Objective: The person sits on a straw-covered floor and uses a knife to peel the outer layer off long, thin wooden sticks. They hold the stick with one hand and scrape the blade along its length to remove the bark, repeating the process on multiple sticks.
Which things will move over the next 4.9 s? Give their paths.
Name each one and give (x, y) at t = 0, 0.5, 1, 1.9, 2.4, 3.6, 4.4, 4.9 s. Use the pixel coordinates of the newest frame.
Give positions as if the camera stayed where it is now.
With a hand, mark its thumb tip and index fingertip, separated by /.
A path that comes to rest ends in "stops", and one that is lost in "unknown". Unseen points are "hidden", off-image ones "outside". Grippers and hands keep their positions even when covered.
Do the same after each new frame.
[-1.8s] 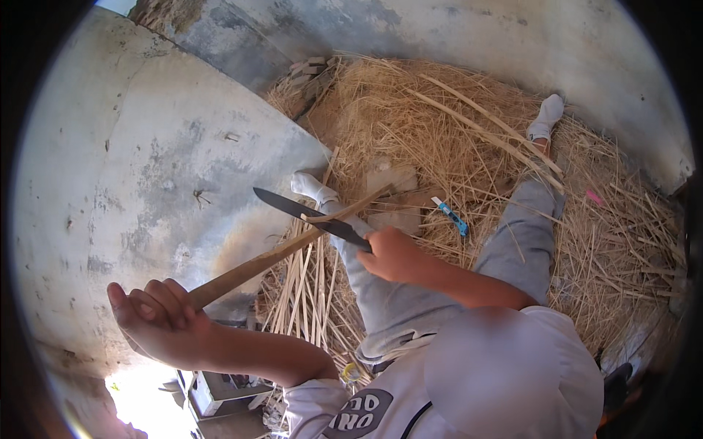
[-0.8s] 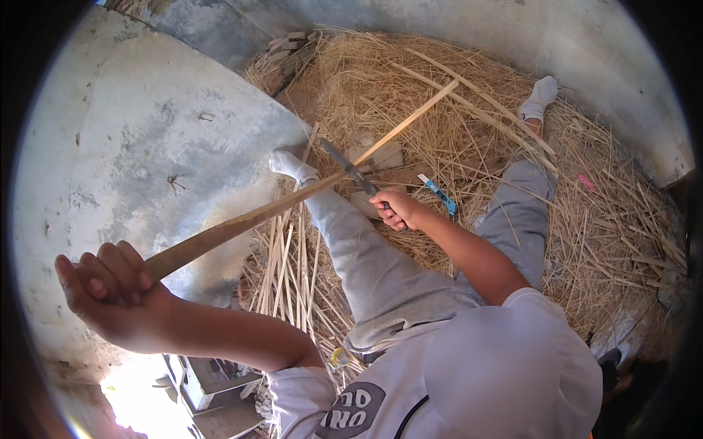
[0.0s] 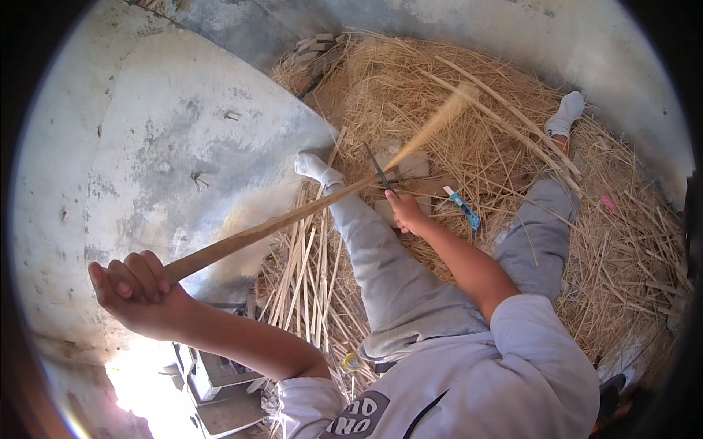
long wooden stick: (269, 227) (279, 234) (274, 232) (277, 234) (283, 230) (262, 266) (252, 415) (238, 411)
black kitchen knife: (381, 176) (315, 200) (397, 197) (400, 193) (416, 201) (412, 220) (334, 281) (502, 146)
left hand: (89, 275)/(120, 302) (88, 293)/(93, 291) (89, 270)/(95, 263) (92, 282)/(111, 305) (90, 283)/(115, 312) (114, 350)/(149, 359) (226, 430)/(248, 415) (169, 407)/(217, 403)
right hand: (388, 189)/(391, 208) (339, 231)/(354, 237) (394, 209)/(404, 213) (404, 207)/(411, 215) (417, 211)/(426, 218) (421, 230)/(433, 241) (391, 309)/(412, 332) (556, 193)/(550, 263)

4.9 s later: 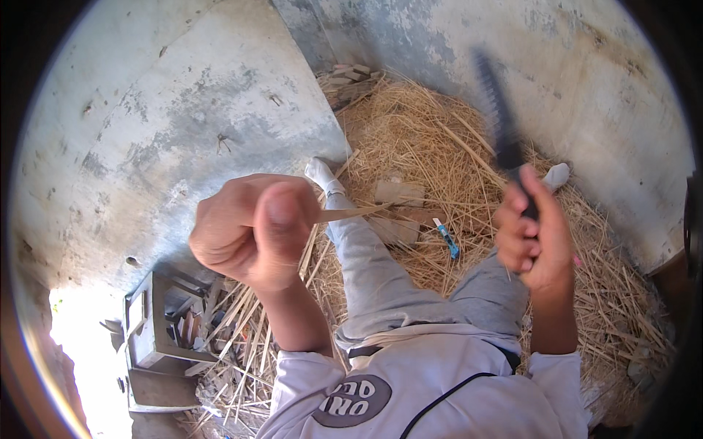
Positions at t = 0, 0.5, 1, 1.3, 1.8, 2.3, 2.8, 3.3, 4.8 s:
long wooden stick: (335, 215) (346, 213) (346, 194) (328, 194) (359, 201) (355, 188) (383, 185) (375, 153) (320, 164)
black kitchen knife: (503, 137) (379, 207) (373, 206) (559, 134) (496, 153) (368, 172) (394, 200) (372, 184) (362, 201)
left hand: (264, 185)/(286, 230) (288, 171)/(302, 212) (270, 125)/(297, 187) (230, 131)/(264, 184) (252, 138)/(280, 186) (257, 113)/(280, 175) (305, 97)/(318, 167) (306, 44)/(323, 97) (202, 111)/(223, 135)
right hand: (530, 168)/(528, 208) (417, 227)/(430, 263) (399, 230)/(413, 265) (565, 173)/(526, 193) (523, 167)/(498, 214) (413, 216)/(417, 236) (409, 212)/(410, 244) (398, 204)/(399, 230) (371, 222)/(372, 238)

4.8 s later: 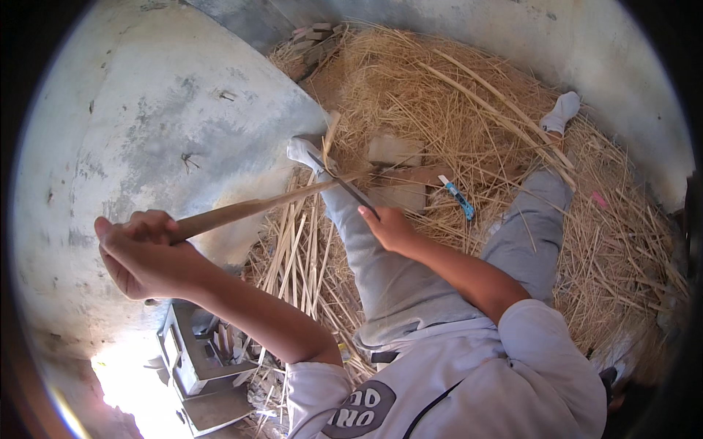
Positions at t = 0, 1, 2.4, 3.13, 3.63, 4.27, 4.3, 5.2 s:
long wooden stick: (258, 205) (273, 210) (273, 222) (283, 220) (228, 269) (237, 390) (240, 385) (235, 398)
black kitchen knife: (347, 189) (328, 195) (377, 191) (414, 188) (367, 181) (448, 123) (505, 109) (625, 153)
left hand: (99, 222)/(130, 238) (104, 266)/(123, 274) (61, 273)/(88, 305) (75, 285)/(102, 311) (93, 338)/(69, 287) (121, 370)/(100, 350) (121, 369)/(99, 346) (111, 362)/(86, 295)
right hand: (362, 212)/(369, 226) (355, 210)/(371, 221) (395, 204)/(401, 209) (421, 204)/(433, 218) (388, 199)/(404, 220) (507, 211)/(480, 263) (541, 194)/(498, 247) (542, 256)/(502, 252)

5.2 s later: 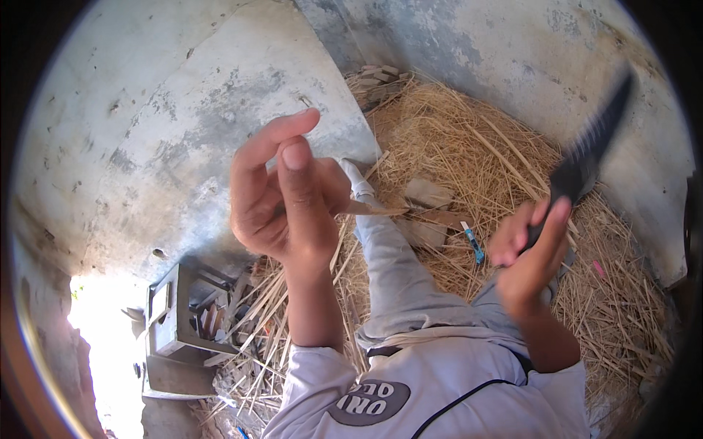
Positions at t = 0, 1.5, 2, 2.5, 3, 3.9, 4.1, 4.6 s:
long wooden stick: (360, 209) (398, 186) (394, 184) (392, 187) (388, 179) (365, 165) hidden hidden
black kitchen knife: (580, 165) (438, 213) (627, 175) (622, 204) (634, 187) (553, 103) (396, 196) (400, 211)
left hand: (286, 149)/(298, 112) (305, 89)/(366, 72) (365, 84)/(351, 143) (367, 98)/(357, 144) (356, 117)/(355, 149) (337, 102)/(337, 127) (364, 95)/(364, 123) (394, 93)/(393, 120)
right hand: (529, 221)/(505, 230) (475, 247)/(484, 278) (622, 198)/(597, 214) (586, 212)/(561, 228) (623, 212)/(596, 214) (560, 147)/(528, 171) (437, 212)/(433, 228) (445, 205)/(434, 227)

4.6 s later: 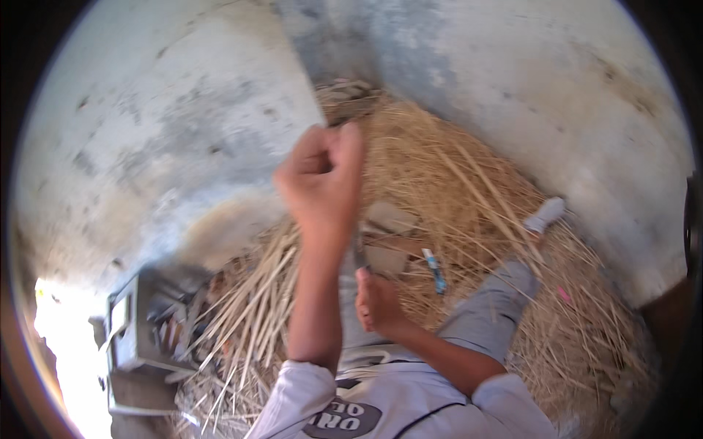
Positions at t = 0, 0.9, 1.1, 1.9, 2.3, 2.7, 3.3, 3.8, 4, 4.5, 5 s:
long wooden stick: hidden hidden hidden hidden (356, 215) (354, 216) (351, 219) (362, 228) (384, 232) (357, 229) (363, 245)
black kitchen knife: (360, 250) (402, 246) (408, 258) (377, 259) (453, 203) (363, 253) (491, 195) (373, 247) (345, 215) (346, 231) (374, 247)
left hand: (363, 128)/(358, 162) (422, 131)/(400, 104) (457, 154)/(438, 121) (399, 140)/(370, 130) (341, 135)/(318, 133) (367, 169)/(339, 164) (320, 137)/(293, 148) (340, 161)/(310, 163) (332, 148)/(299, 159) (295, 160)/(269, 183) (298, 192)/(263, 205)
right hand: (409, 247)/(396, 267) (426, 253)/(427, 292) (431, 267)/(431, 303) (383, 279)/(379, 303) (470, 250)/(443, 276) (375, 265)/(374, 289) (456, 260)/(419, 273) (387, 269)/(384, 301) (365, 277)/(362, 283) (366, 272)/(364, 291) (389, 259)/(389, 292)

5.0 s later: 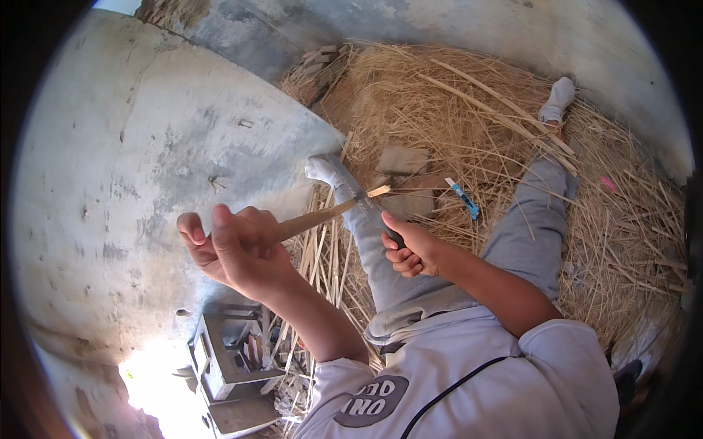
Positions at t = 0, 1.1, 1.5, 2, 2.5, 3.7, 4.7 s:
long wooden stick: (308, 222) (302, 208) (298, 197) (305, 203) (294, 208) (289, 184) (287, 164)
black kitchen knife: (369, 205) (385, 199) (387, 199) (388, 199) (317, 205) (379, 187) (325, 169)
left hand: (217, 208)/(202, 231) (182, 185)/(187, 228) (167, 187)/(181, 211) (168, 209)/(189, 240) (171, 225)/(191, 248) (158, 174)/(162, 201) (154, 128)/(151, 151)
right hand: (389, 211)/(401, 244) (385, 218)/(399, 227) (374, 207)/(391, 235) (390, 206)/(401, 214) (342, 229)/(357, 248) (383, 199)/(391, 222) (341, 189)/(357, 213)

